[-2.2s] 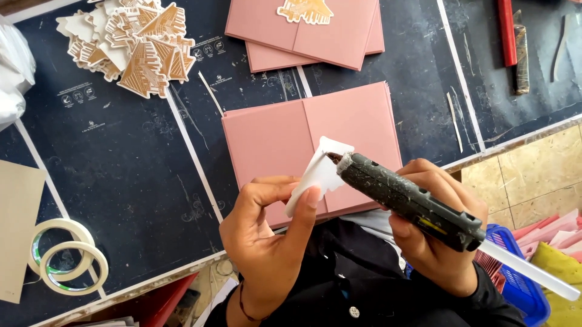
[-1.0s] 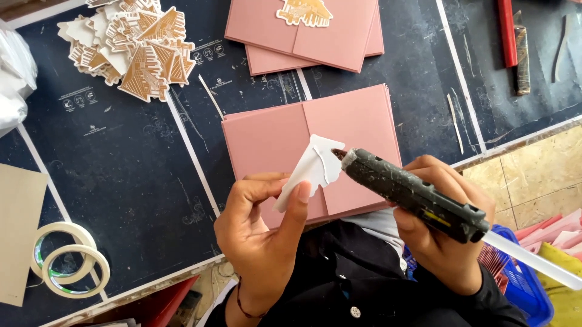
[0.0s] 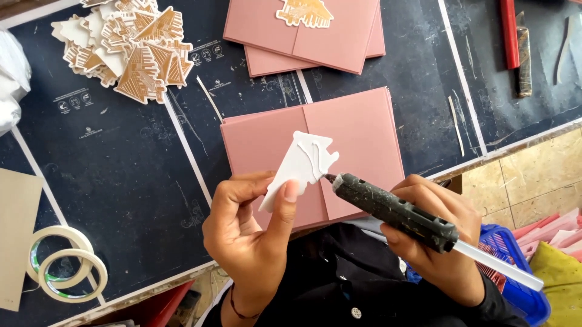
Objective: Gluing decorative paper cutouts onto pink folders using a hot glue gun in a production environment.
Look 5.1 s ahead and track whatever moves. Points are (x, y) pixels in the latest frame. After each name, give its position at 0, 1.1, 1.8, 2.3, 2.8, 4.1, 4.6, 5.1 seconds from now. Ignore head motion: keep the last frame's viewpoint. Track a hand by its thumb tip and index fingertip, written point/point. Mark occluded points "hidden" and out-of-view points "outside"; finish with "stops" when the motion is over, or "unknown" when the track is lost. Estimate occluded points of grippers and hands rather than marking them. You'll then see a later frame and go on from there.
black hot glue gun: (394, 212) (465, 76) (473, 82) stops
gold and white house-shaped paper cutout: (302, 166) (173, 51) (194, 75) (196, 72) stops
left hand: (292, 188)/(273, 189) (168, 59)/(156, 62) (187, 82)/(173, 85) (191, 81)/(178, 82) (193, 79)/(183, 82) stops
right hand: (384, 228)/(391, 209) (451, 94)/(477, 77) (454, 100)/(483, 85) (451, 97)/(483, 83) (453, 99)/(482, 87) (453, 104)/(481, 89) (454, 107)/(480, 90) (448, 102)/(476, 91)

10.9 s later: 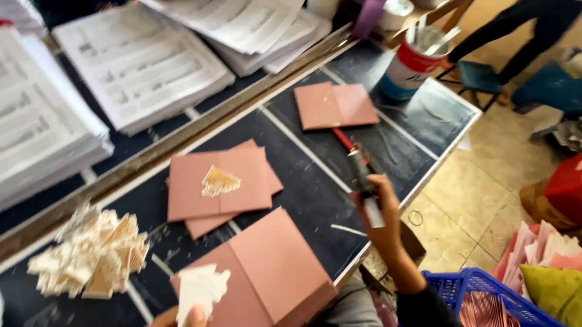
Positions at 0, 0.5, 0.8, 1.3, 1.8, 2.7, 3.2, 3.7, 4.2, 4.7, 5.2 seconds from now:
black hot glue gun: (362, 177) (334, 303) (311, 320) outside (303, 326) (350, 206) (318, 196) stops
gold and white house-shaped paper cutout: (201, 291) (233, 309) (228, 325) outside (227, 326) (166, 320) outside (272, 322) (273, 260) (228, 253) (276, 187)
left hand: (198, 305)/(207, 319) outside outside outside outside outside outside (256, 325)/(268, 314) (275, 274)/(274, 270) (236, 284)/(246, 284) outside/(209, 321)
right hand: (353, 195)/(360, 187) (329, 321)/(329, 300) outside/(315, 321) outside/(307, 322) outside/(305, 322) (361, 221)/(362, 199) (339, 202)/(338, 178) (357, 182)/(349, 181) (343, 220)/(340, 211) (257, 301)/(260, 292) (320, 193)/(333, 209)

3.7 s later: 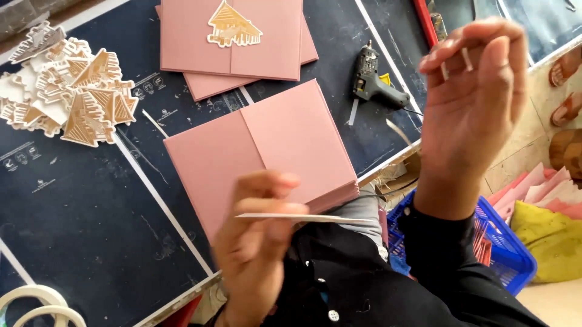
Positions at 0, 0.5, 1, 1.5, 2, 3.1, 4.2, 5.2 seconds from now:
gold and white house-shaped paper cutout: (305, 218) (309, 148) (241, 128) (332, 36) hidden (254, 158) (250, 151) (251, 152)
left hand: (283, 216)/(300, 206) (312, 160)/(309, 155) (258, 161)/(271, 164) (223, 227)/(218, 197) unknown
right hand: (489, 45)/(471, 43) (429, 109)/(432, 93) (284, 187)/(292, 178) (413, 55)/(422, 87) unknown

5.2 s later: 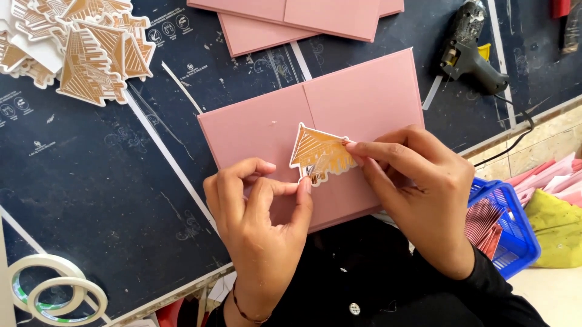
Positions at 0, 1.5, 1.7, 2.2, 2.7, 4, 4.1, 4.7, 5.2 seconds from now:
gold and white house-shaped paper cutout: (321, 155) (321, 152) (321, 152) (320, 151) (321, 150) (321, 150) (321, 150) (361, 146) outside
pink gatefold folder: (317, 139) (317, 139) (317, 139) (317, 139) (317, 139) (315, 141) (314, 139) (367, 136) outside
left hand: (302, 173)/(294, 194) (305, 171)/(294, 192) (304, 171)/(292, 192) (305, 174)/(290, 197) (401, 188)/(267, 23) (285, 60)/(236, 12) (222, 43)/(193, 31) (142, 88)/(128, 74) (104, 90)/(50, 95)
right hand: (362, 149)/(352, 146) (363, 148)/(349, 143) (363, 147)/(349, 144) (360, 147)/(347, 142) (403, 157)/(380, 133) (395, 139)/(417, 124) (395, 137)/(417, 125) (481, 126)/(500, 130) outside

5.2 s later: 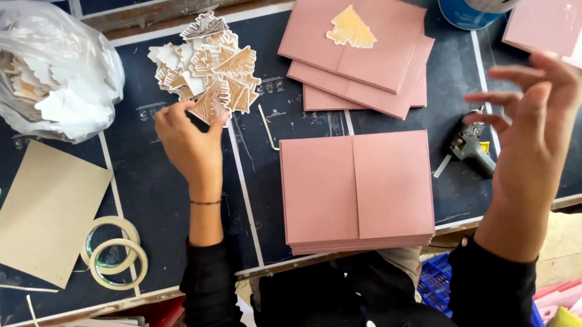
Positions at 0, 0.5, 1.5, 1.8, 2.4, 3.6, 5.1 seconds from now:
black hot glue gun: (470, 144) (470, 144) (470, 144) (468, 139) outside (449, 249) (443, 252)
gold and white house-shaped paper cutout: (211, 103) (207, 102) (403, 186) (363, 182) (381, 197) (380, 202) (372, 202)
left hand: (218, 114)/(191, 109) (194, 108)/(196, 115) (393, 210)/(387, 200) (350, 195)/(341, 187) (363, 212)/(357, 207) (365, 219)/(362, 213) (354, 218)/(350, 209)
right hand: (542, 86)/(533, 57) (386, 179)/(377, 162) (402, 235)/(409, 206) (477, 167)/(500, 139) (544, 219)/(560, 192) (435, 253)/(433, 245) (431, 257)/(434, 253)

